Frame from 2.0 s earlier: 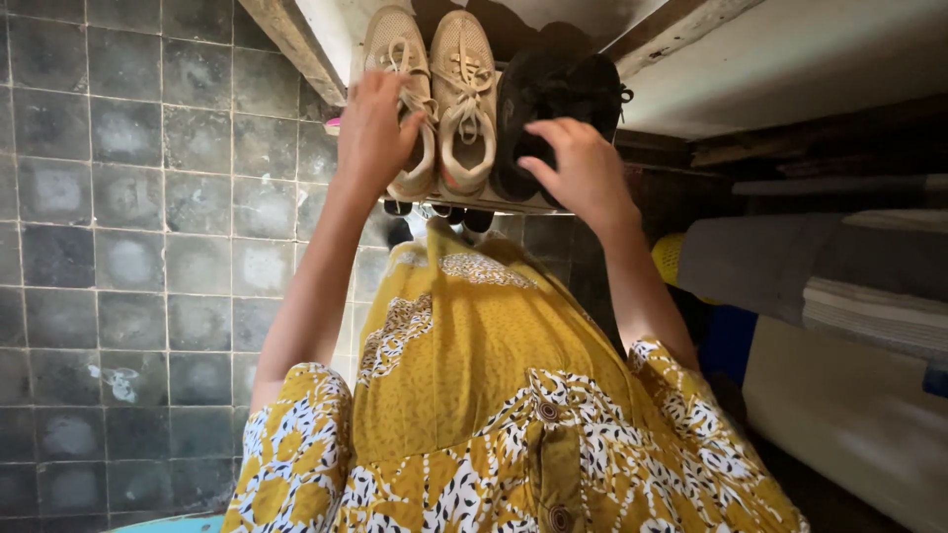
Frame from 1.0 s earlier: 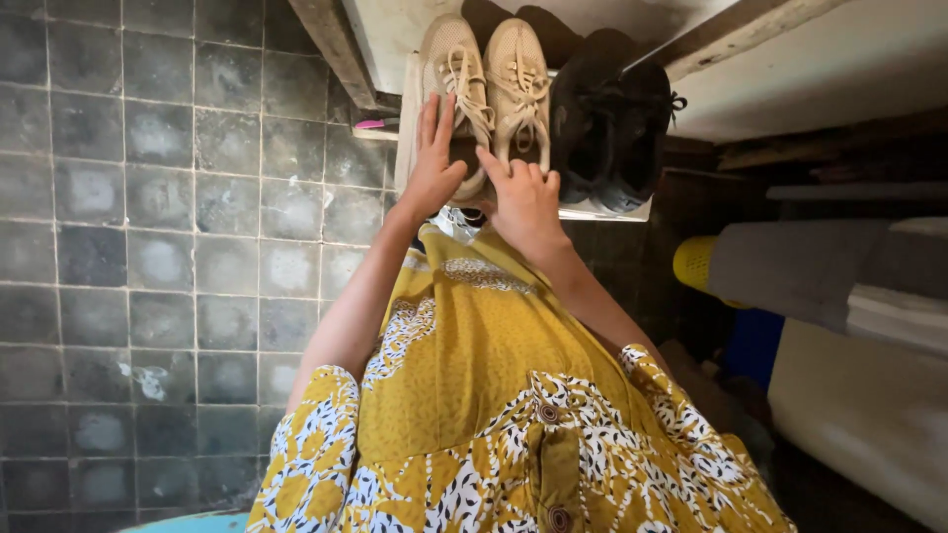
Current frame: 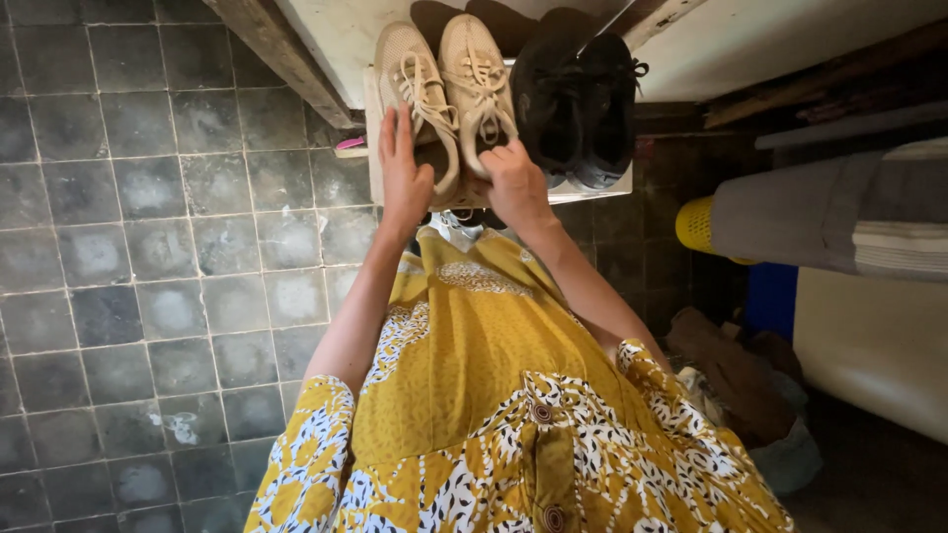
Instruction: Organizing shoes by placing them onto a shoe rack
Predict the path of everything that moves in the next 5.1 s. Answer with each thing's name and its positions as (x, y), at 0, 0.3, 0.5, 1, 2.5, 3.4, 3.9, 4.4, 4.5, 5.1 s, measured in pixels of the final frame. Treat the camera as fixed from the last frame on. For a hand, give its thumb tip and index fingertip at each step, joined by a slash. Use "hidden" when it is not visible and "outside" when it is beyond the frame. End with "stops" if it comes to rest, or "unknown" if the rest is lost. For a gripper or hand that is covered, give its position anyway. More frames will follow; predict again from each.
beige sneaker with orange stripe: (415, 111) (415, 112) (432, 116) (432, 116) (432, 116) (432, 116) (432, 116) (434, 112) (429, 111) (411, 112)
beige sneaker with orange stripe: (478, 101) (494, 95) (547, 83) (705, 116) (705, 132) (647, 106) (612, 89) stops
black sneaker: (548, 107) (548, 107) (551, 106) (557, 105) (518, 122) stops
black sneaker: (606, 110) (606, 110) (606, 110) (606, 110) (598, 86) (548, 107) (550, 103) (566, 124) stops
left hand: (420, 171)/(404, 102) (414, 169)/(389, 117) (461, 168)/(455, 116) (548, 135)/(514, 98) (612, 157)/(616, 127) (544, 171)/(553, 162) (557, 177)/(555, 162) (441, 164)/(414, 142) (432, 167)/(393, 151) (415, 160)/(379, 136)
right hand: (488, 181)/(486, 169) (492, 177)/(507, 155) (552, 194)/(572, 173) (687, 213)/(713, 200) (694, 216)/(721, 200) (641, 186)/(658, 167) (605, 172)/(620, 151) stops

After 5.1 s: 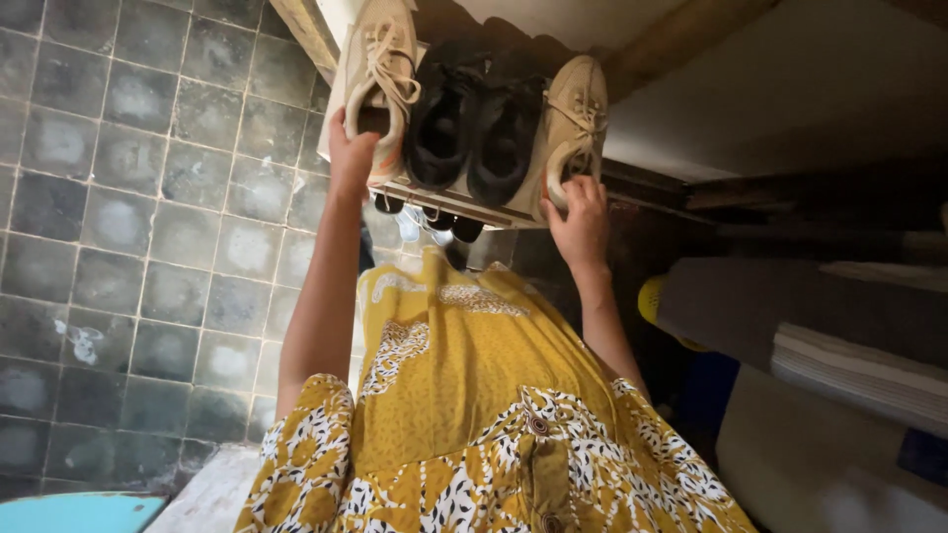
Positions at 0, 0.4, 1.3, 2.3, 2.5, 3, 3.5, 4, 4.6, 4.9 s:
beige sneaker with orange stripe: (379, 86) (391, 92) (402, 116) (294, 101) (269, 101) (261, 101) (274, 91) (274, 93) (254, 84) (274, 61)
beige sneaker with orange stripe: (573, 133) (584, 144) (587, 176) stops
black sneaker: (444, 116) (444, 116) (459, 131) (393, 116) (370, 114) (378, 107) stops
black sneaker: (505, 129) (505, 129) (505, 129) (505, 129) (505, 129) (505, 129) (507, 156) (473, 149) (433, 131) (442, 125)
left hand: (372, 133)/(347, 100) (387, 149)/(368, 115) (393, 180)/(361, 147) (299, 184)/(278, 139) (276, 185)/(254, 141) (264, 183)/(244, 141) (267, 178)/(253, 130) (263, 179)/(249, 131) (253, 174)/(237, 128) (265, 174)/(249, 111)
right hand: (545, 202)/(562, 191) (538, 207)/(561, 177) (446, 205)/(456, 181) (367, 187)/(382, 175) (337, 178)/(351, 173) (436, 183)/(457, 158) (479, 207)/(502, 192) (449, 202)/(471, 199) (395, 196)/(417, 172) (427, 221)/(456, 189)

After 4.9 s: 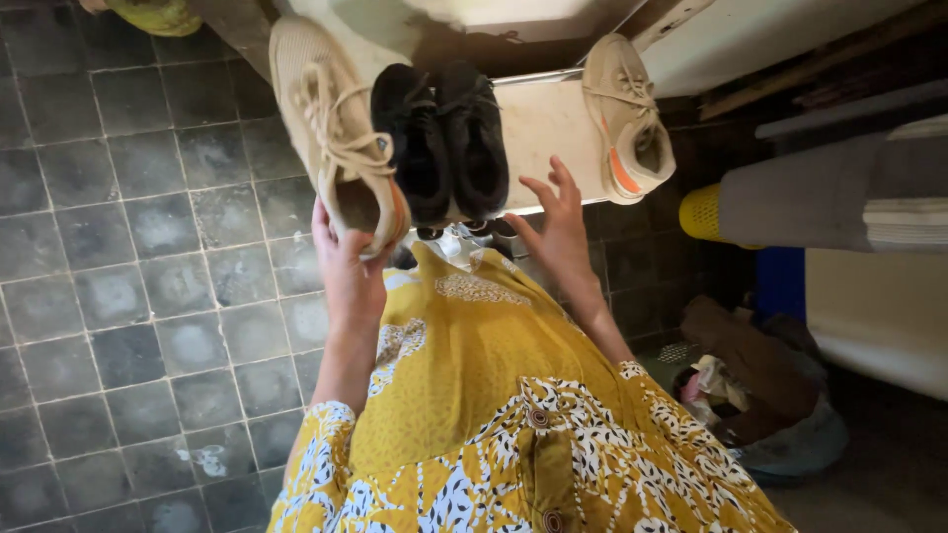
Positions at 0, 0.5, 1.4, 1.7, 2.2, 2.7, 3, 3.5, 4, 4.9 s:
beige sneaker with orange stripe: (336, 136) (551, 97) (531, 105) (543, 103) (551, 101) (551, 104) (551, 100) (559, 102) (540, 105) (550, 97)
beige sneaker with orange stripe: (627, 118) (627, 118) (627, 118) (627, 118) (627, 100) (601, 99) (601, 94) (612, 88) (597, 84) (617, 79)
black sneaker: (410, 142) (410, 142) (410, 142) (410, 142) (410, 142) (410, 142) (410, 142) (406, 122) (394, 127) (419, 118)
black sneaker: (474, 139) (474, 139) (474, 139) (474, 139) (474, 139) (474, 139) (474, 139) (474, 117) (461, 116) (483, 117)
left hand: (363, 239)/(323, 191) (542, 194)/(512, 142) (543, 171)/(505, 150) (553, 179)/(512, 158) (572, 191)/(567, 166) (557, 191)/(558, 168) (557, 184)/(558, 167) (486, 159)/(453, 133) (481, 156)/(462, 104) (501, 151)/(486, 121)
right hand: (508, 219)/(524, 179) (574, 198)/(577, 144) (564, 156)/(553, 150) (579, 155)/(580, 137) (654, 134)/(663, 118) (639, 136)/(636, 127) (621, 137)/(631, 131) (612, 160)/(627, 118) (561, 185)/(563, 143) (572, 170)/(582, 141)

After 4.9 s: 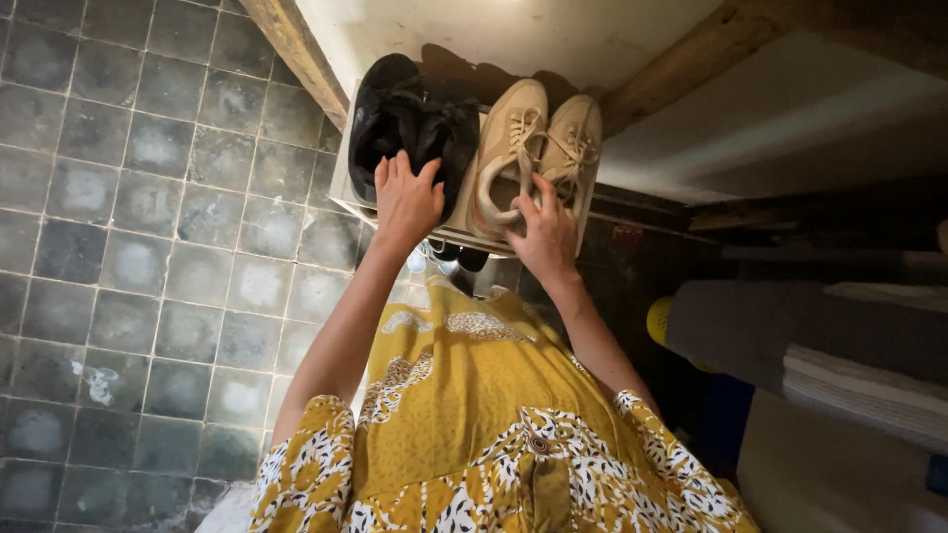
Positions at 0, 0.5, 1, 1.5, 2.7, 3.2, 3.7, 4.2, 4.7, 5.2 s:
black sneaker: (384, 127) (384, 123) (387, 123) (377, 108) stops
black sneaker: (446, 151) (447, 150) (447, 148) (439, 133) stops
grey sneaker with white sole: hidden hidden hidden hidden hidden (403, 294) (435, 336) (397, 251) (382, 221) (391, 206)
left hand: (443, 187)/(437, 154) (439, 185)/(436, 156) (447, 185)/(435, 158) (434, 194)/(423, 168) (416, 193)/(399, 175) (423, 191)/(406, 173) (419, 188)/(407, 168) (411, 183)/(399, 160) (405, 171)/(394, 150) (343, 221)/(353, 206)
right hand: (501, 230)/(517, 207) (499, 234)/(515, 204) (489, 229)/(510, 205) (468, 250)/(503, 221) (403, 228)/(406, 215) (401, 343)/(411, 326) (422, 376)/(438, 365) (397, 283)/(404, 279) (379, 230)/(382, 213) (381, 229)/(388, 220)

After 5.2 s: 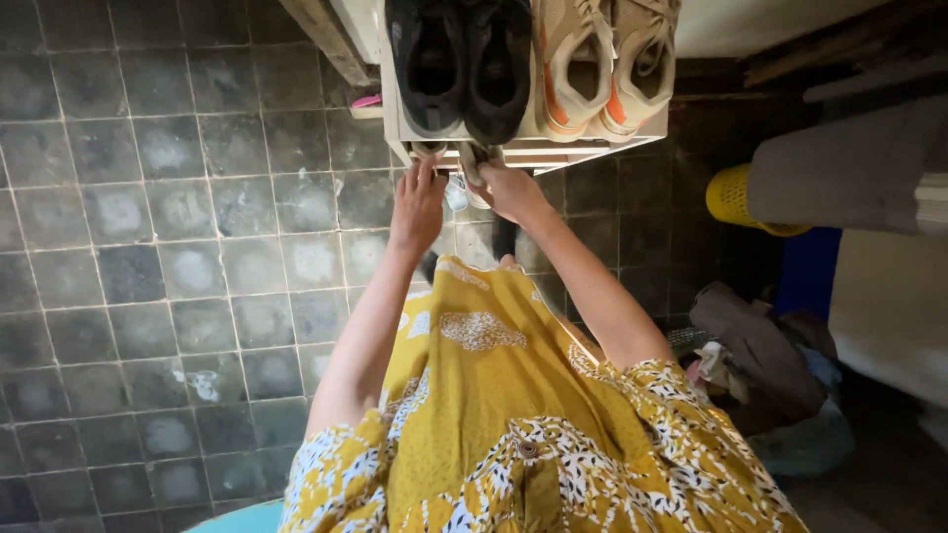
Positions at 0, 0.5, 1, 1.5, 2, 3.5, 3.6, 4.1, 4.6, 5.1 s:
grey sneaker with white sole: (478, 166) (478, 174) (472, 184) (467, 185) (466, 178) hidden hidden hidden hidden hidden
left hand: (436, 196)/(442, 177) (441, 184)/(441, 173) (444, 179)/(448, 162) (437, 186)/(442, 159) (440, 191)/(439, 166) (536, 64)/(522, 50) (561, 42)/(555, 23) outside outside outside
right hand: (475, 193)/(478, 182) (476, 184)/(473, 165) (471, 173)/(474, 170) (468, 161)/(468, 146) (463, 157)/(469, 129) (557, 96)/(566, 53) (560, 94)/(571, 46) (613, 56)/(625, 22) (616, 54)/(628, 56) (611, 67)/(621, 68)

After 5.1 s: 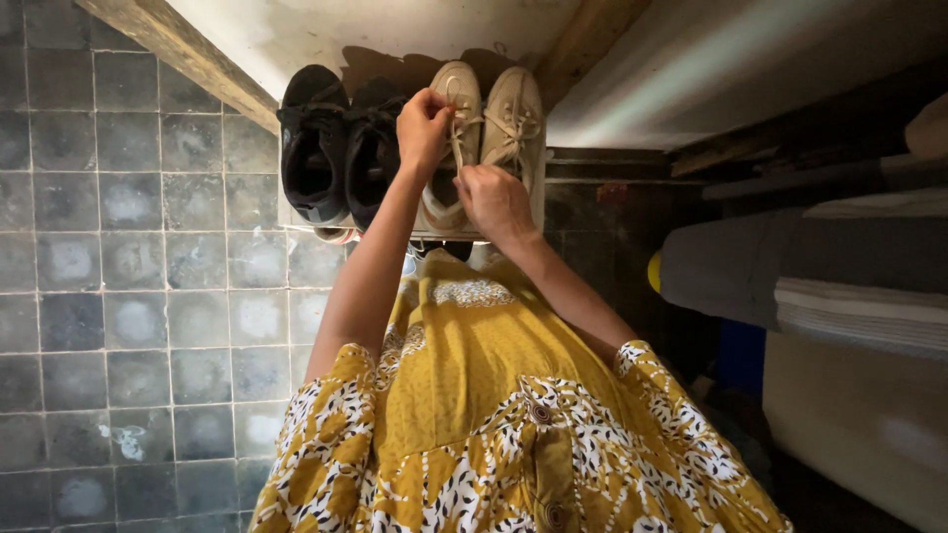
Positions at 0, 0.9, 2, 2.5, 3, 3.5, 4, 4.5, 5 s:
left hand: (451, 108)/(447, 109) (421, 149)/(416, 138) (341, 195)/(318, 163) (289, 143)/(285, 125) (353, 115)/(359, 112) (348, 139)/(335, 121) (356, 136)/(344, 104) (382, 138)/(378, 127) (354, 103)/(354, 92)
right hand: (456, 179)/(467, 180) (509, 194)/(522, 195) (353, 234)/(352, 193) (357, 138)/(356, 119) (394, 117)/(397, 108) (397, 99)/(398, 94) (397, 105)/(397, 100) (400, 144)/(404, 124) (421, 141)/(427, 133)

